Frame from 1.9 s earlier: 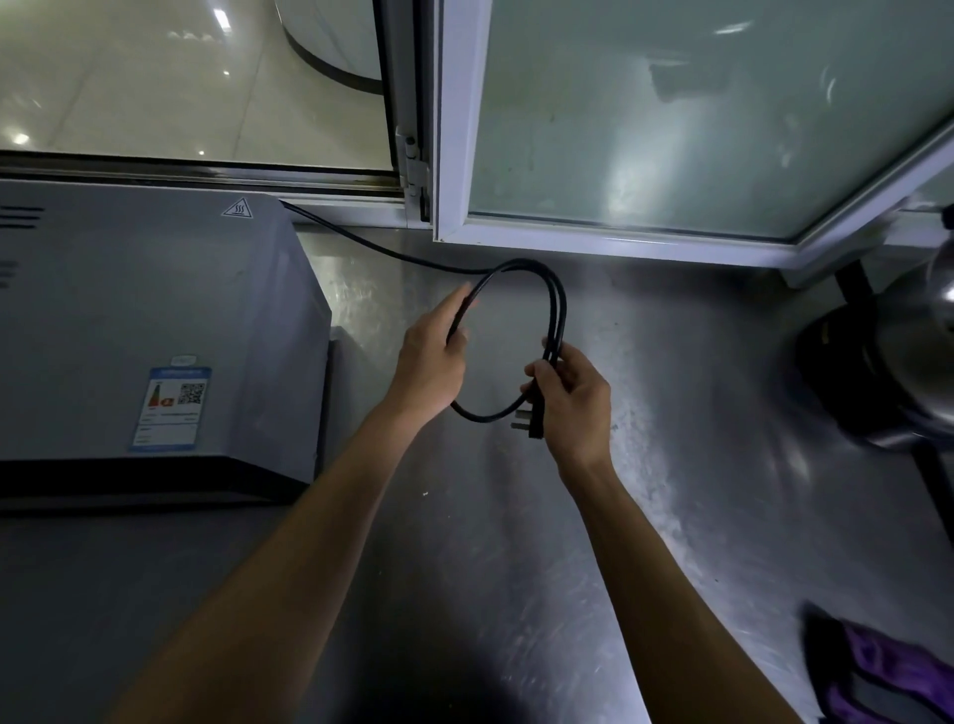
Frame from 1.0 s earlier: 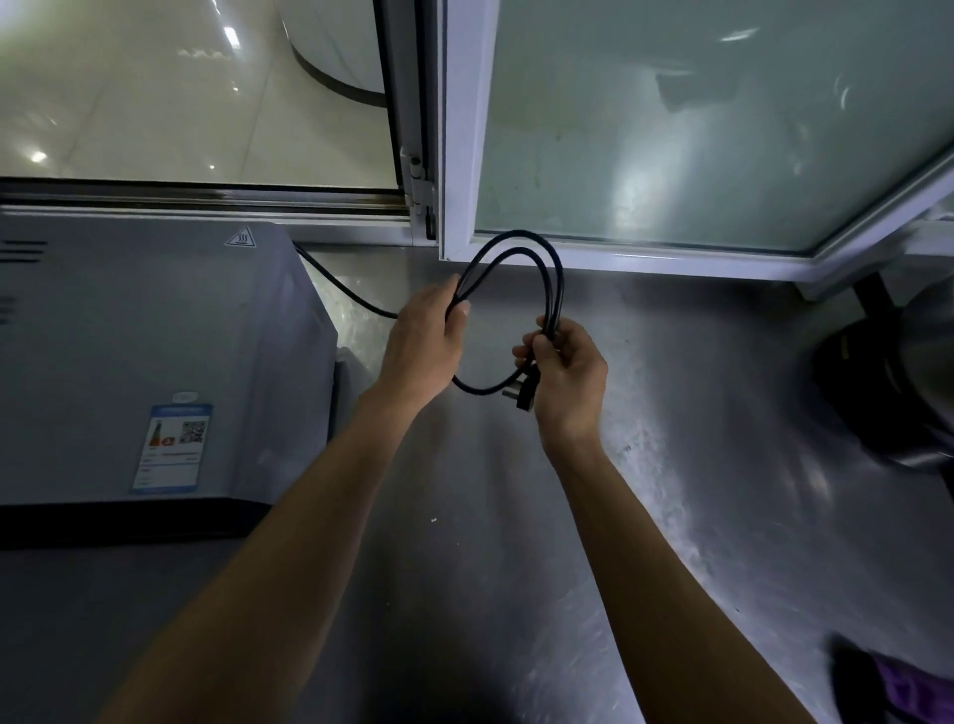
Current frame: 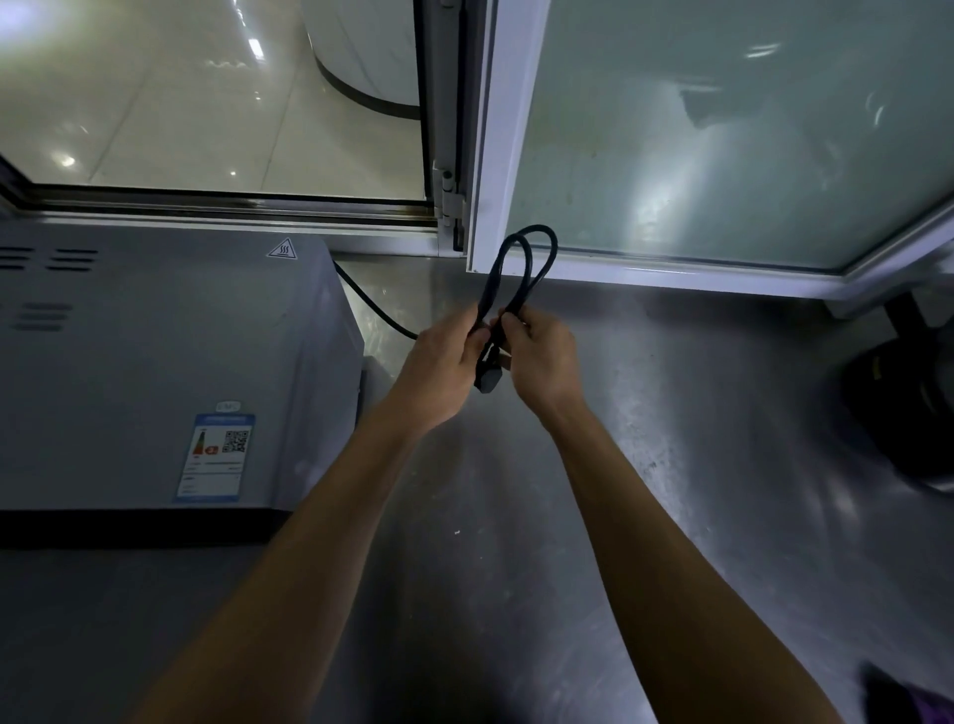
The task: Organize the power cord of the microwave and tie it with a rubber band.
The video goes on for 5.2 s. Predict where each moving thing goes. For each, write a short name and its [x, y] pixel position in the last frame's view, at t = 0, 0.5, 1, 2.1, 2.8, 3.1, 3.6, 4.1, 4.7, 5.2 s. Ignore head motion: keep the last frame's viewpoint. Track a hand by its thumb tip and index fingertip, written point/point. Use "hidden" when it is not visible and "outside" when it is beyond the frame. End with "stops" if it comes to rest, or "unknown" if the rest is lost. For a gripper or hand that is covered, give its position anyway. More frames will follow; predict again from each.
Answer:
black power cord with plug: [504, 296] [497, 299] [491, 316] [486, 336] [455, 307] [425, 271] [392, 141] [386, 104] [381, 109] [390, 139]
left hand: [481, 329]/[486, 333] [484, 353]/[484, 335] [476, 344]/[478, 345] [474, 350]/[472, 362] [441, 329]/[448, 347] [410, 302]/[423, 324] [387, 189]/[402, 223] [376, 155]/[400, 166] [376, 165]/[399, 170] [380, 187]/[402, 203]
right hand: [506, 317]/[490, 336] [500, 330]/[479, 344] [512, 287]/[527, 339] [520, 275]/[533, 302] [503, 256]/[520, 226] [480, 228]/[494, 199] [495, 9]/outside outside outside outside

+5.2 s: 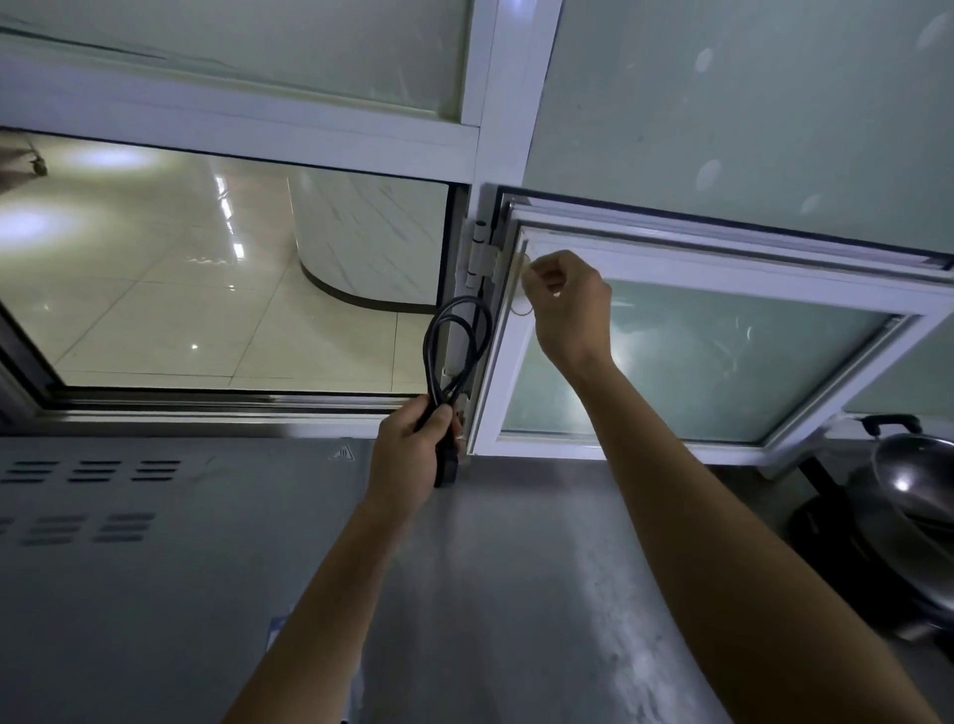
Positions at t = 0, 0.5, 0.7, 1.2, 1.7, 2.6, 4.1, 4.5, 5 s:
black power cord with plug: [450, 379] [482, 431] [487, 447] [483, 459] [480, 462] [481, 464] [514, 495] [507, 477] [489, 457]
yellow rubber band: [522, 291] [546, 433] [563, 453] hidden hidden [570, 497] hidden [530, 470] [486, 457]
left hand: [441, 410]/[457, 421] [471, 464]/[488, 469] [475, 476]/[493, 481] [470, 488]/[487, 493] [468, 489]/[485, 495] [472, 493]/[485, 497] [497, 506]/[502, 522] [489, 498]/[492, 520] [472, 482]/[479, 500]
right hand: [532, 269]/[530, 273] [561, 430]/[559, 433] [562, 459]/[561, 462] [566, 473]/[547, 480] [563, 497]/[545, 486] [571, 495]/[571, 482] [528, 481]/[540, 475] [531, 476]/[535, 467] [516, 504]/[496, 497]

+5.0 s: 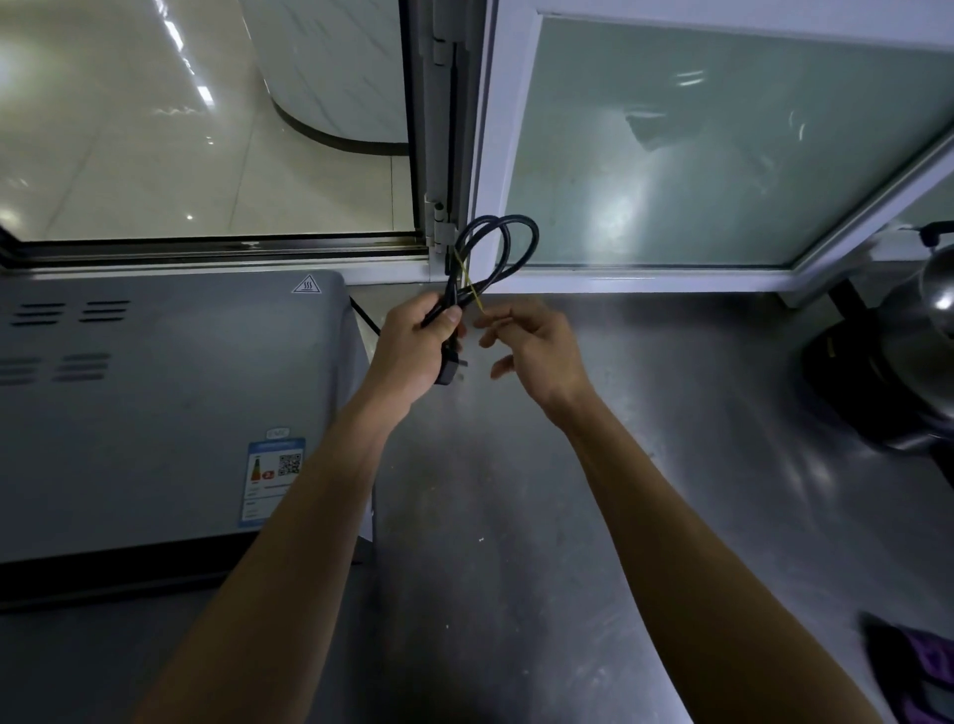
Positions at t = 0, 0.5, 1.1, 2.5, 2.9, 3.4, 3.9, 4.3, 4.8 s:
black power cord with plug: [470, 281] [464, 279] [475, 295] [515, 319] [522, 336] [531, 358] [526, 375] [515, 370] [515, 346]
yellow rubber band: [470, 284] [472, 316] [487, 308] [518, 330] [547, 350] [562, 363] [525, 374] [510, 370] [500, 351]
left hand: [452, 309]/[461, 328] [443, 310]/[451, 332] [454, 327]/[458, 349] [483, 343]/[489, 359] [485, 356]/[490, 367] [487, 370]/[497, 367] [492, 379]/[506, 364] [484, 373]/[500, 361] [486, 359]/[495, 351]
right hand: [503, 330]/[481, 325] [526, 359]/[498, 362] [524, 338]/[534, 333] [589, 295]/[551, 312] [600, 285]/[568, 309] [591, 306]/[575, 324] [535, 345]/[547, 338] [527, 349]/[537, 346] [523, 315]/[537, 298]

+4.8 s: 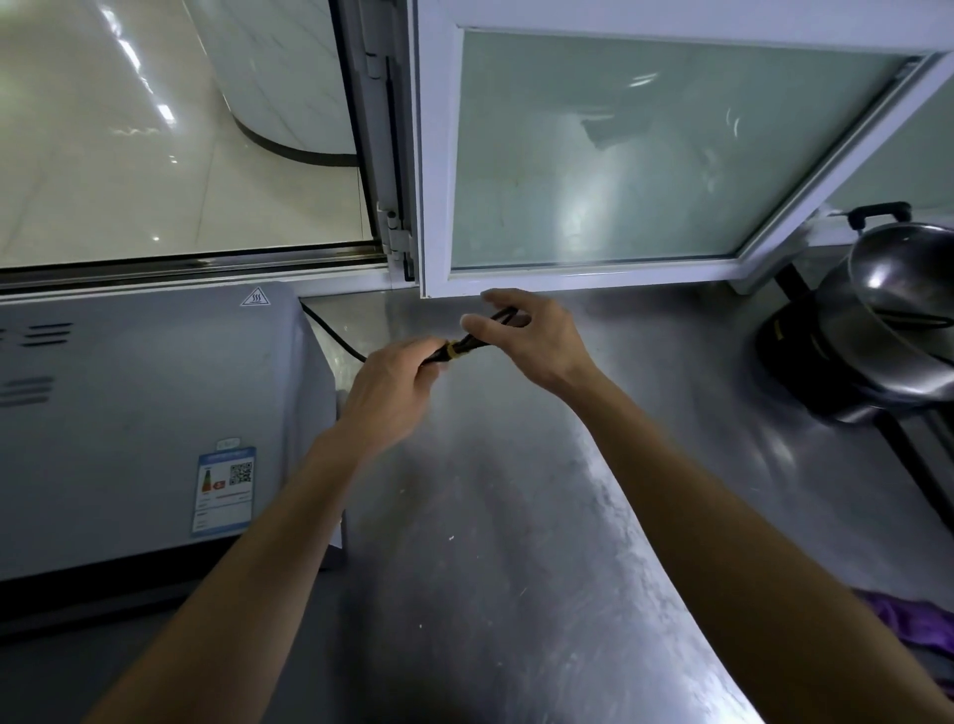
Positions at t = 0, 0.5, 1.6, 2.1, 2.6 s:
black power cord with plug: [464, 345] [450, 319] [459, 330] [464, 370] [436, 388]
yellow rubber band: [450, 351] [438, 333] [451, 341] [449, 371] [429, 383]
left hand: [438, 359]/[447, 351] [432, 346]/[437, 346] [447, 347]/[446, 346] [447, 378]/[438, 354] [422, 390]/[405, 365]
right hand: [466, 314]/[483, 297] [463, 289]/[495, 260] [470, 277]/[485, 276] [479, 381]/[481, 356] [457, 419]/[453, 394]

